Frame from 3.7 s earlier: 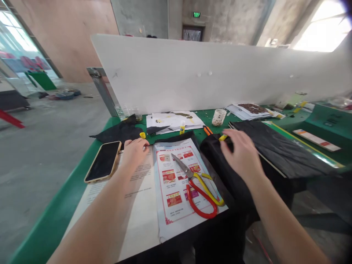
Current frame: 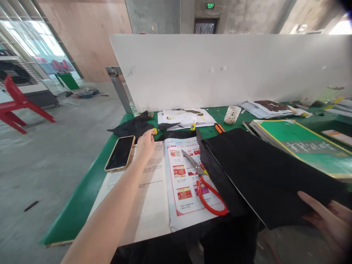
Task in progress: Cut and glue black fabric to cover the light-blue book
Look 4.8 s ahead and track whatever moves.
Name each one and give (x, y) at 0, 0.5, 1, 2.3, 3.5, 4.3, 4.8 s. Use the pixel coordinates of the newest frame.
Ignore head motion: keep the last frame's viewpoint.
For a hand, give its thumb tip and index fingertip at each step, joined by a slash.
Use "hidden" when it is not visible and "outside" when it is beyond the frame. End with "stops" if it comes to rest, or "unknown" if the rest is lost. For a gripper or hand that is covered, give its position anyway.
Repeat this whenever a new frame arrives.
red and yellow scissors: (203, 181) (203, 181) (203, 181) (232, 138) (188, 130) (182, 127) (181, 125)
large black fabric sheet: (231, 194) (256, 180) (244, 168) (253, 198) (244, 174) (241, 169) (241, 169)
left hand: (151, 137)/(156, 131) (150, 138)/(155, 133) (155, 136)/(157, 134) (158, 134)/(159, 135) (160, 134)/(161, 134) stops

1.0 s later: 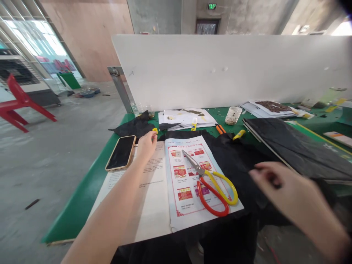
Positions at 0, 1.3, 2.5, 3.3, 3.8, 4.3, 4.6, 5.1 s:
red and yellow scissors: (207, 181) (233, 139) (187, 130) (182, 127) (180, 125) (183, 126) (186, 130) (186, 135)
large black fabric sheet: (245, 169) (253, 199) (245, 175) (242, 170) (242, 170) (242, 170) (244, 172) (244, 176)

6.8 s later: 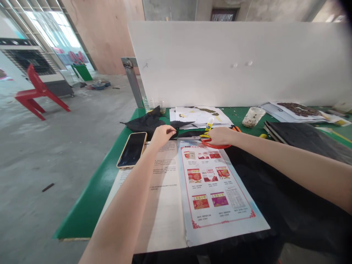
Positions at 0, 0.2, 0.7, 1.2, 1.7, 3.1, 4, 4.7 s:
left hand: (175, 132)/(176, 132) (175, 132)/(176, 132) (175, 132)/(176, 132) (174, 131)/(175, 131) (174, 130)/(175, 130) (174, 131)/(174, 129) (174, 130)/(174, 129) (169, 127)/(169, 126)
right hand: (203, 142)/(212, 141) (203, 142)/(212, 140) (202, 143)/(212, 141) (204, 142)/(212, 141) (200, 143)/(209, 142) (203, 143)/(213, 144) (196, 144)/(205, 145) (204, 141)/(215, 138)

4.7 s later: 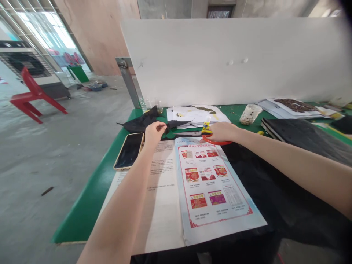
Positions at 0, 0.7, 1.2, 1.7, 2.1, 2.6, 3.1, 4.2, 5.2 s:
red and yellow scissors: (204, 135) (208, 135) (217, 135) (226, 144) (239, 153) (269, 167) (275, 166) (261, 150) (246, 141)
large black fabric sheet: (268, 188) (268, 188) (268, 188) (268, 188) (268, 188) (268, 188) (268, 188) (277, 207) (274, 197)
left hand: (166, 127)/(166, 126) (162, 129)/(165, 122) (172, 134)/(167, 141) (162, 137)/(163, 140) (183, 163)/(184, 149) (190, 166)/(189, 154) (184, 143)/(187, 136) (183, 141)/(182, 136) (183, 136)/(185, 129)
right hand: (201, 140)/(212, 136) (206, 139)/(216, 137) (214, 139)/(224, 138) (225, 149)/(233, 148) (241, 160)/(245, 161) (271, 177)/(269, 169) (273, 174)/(273, 171) (257, 162)/(260, 153) (242, 146)/(252, 138)

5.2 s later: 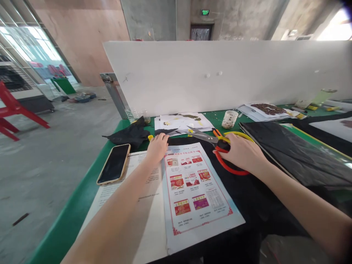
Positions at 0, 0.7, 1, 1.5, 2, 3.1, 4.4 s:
red and yellow scissors: (221, 145) (241, 168) (243, 169) (247, 170) (252, 174) stops
large black fabric sheet: (253, 194) (252, 211) (252, 211) (252, 211) (252, 211) (261, 232) (292, 257)
open light-blue book: (164, 194) (165, 192) (164, 190) (162, 191) (162, 191) (162, 185) (164, 199)
left hand: (168, 144)/(170, 137) (191, 260)/(188, 212) (190, 249)/(185, 208) outside outside/(160, 262) outside outside
right hand: (218, 150)/(227, 142) (245, 176)/(253, 172) (244, 177)/(253, 174) (247, 177)/(256, 175) (183, 253)/(177, 229) (151, 260)/(152, 239) (229, 191)/(221, 179)

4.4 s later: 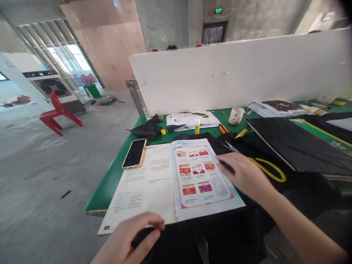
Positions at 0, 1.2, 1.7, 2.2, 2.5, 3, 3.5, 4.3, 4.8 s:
red and yellow scissors: (254, 162) (251, 165) (251, 165) (252, 164) (254, 156) (285, 137) (265, 136) (247, 134) (239, 132)
large black fabric sheet: (264, 209) (241, 168) (238, 170) (240, 170) (242, 171) (243, 167) (249, 169) stops
left hand: (158, 237)/(162, 224) (179, 136)/(178, 136) (175, 135)/(174, 135) (179, 134)/(177, 135) (183, 136)/(182, 135) (180, 135)/(180, 135) (186, 135)/(187, 134) (194, 132)/(193, 132) (194, 132)/(193, 133)
right hand: (222, 166)/(217, 159) (257, 174)/(262, 170) (255, 173)/(258, 170) (253, 170)/(260, 166) (255, 161)/(265, 159) (258, 142)/(273, 140) unknown

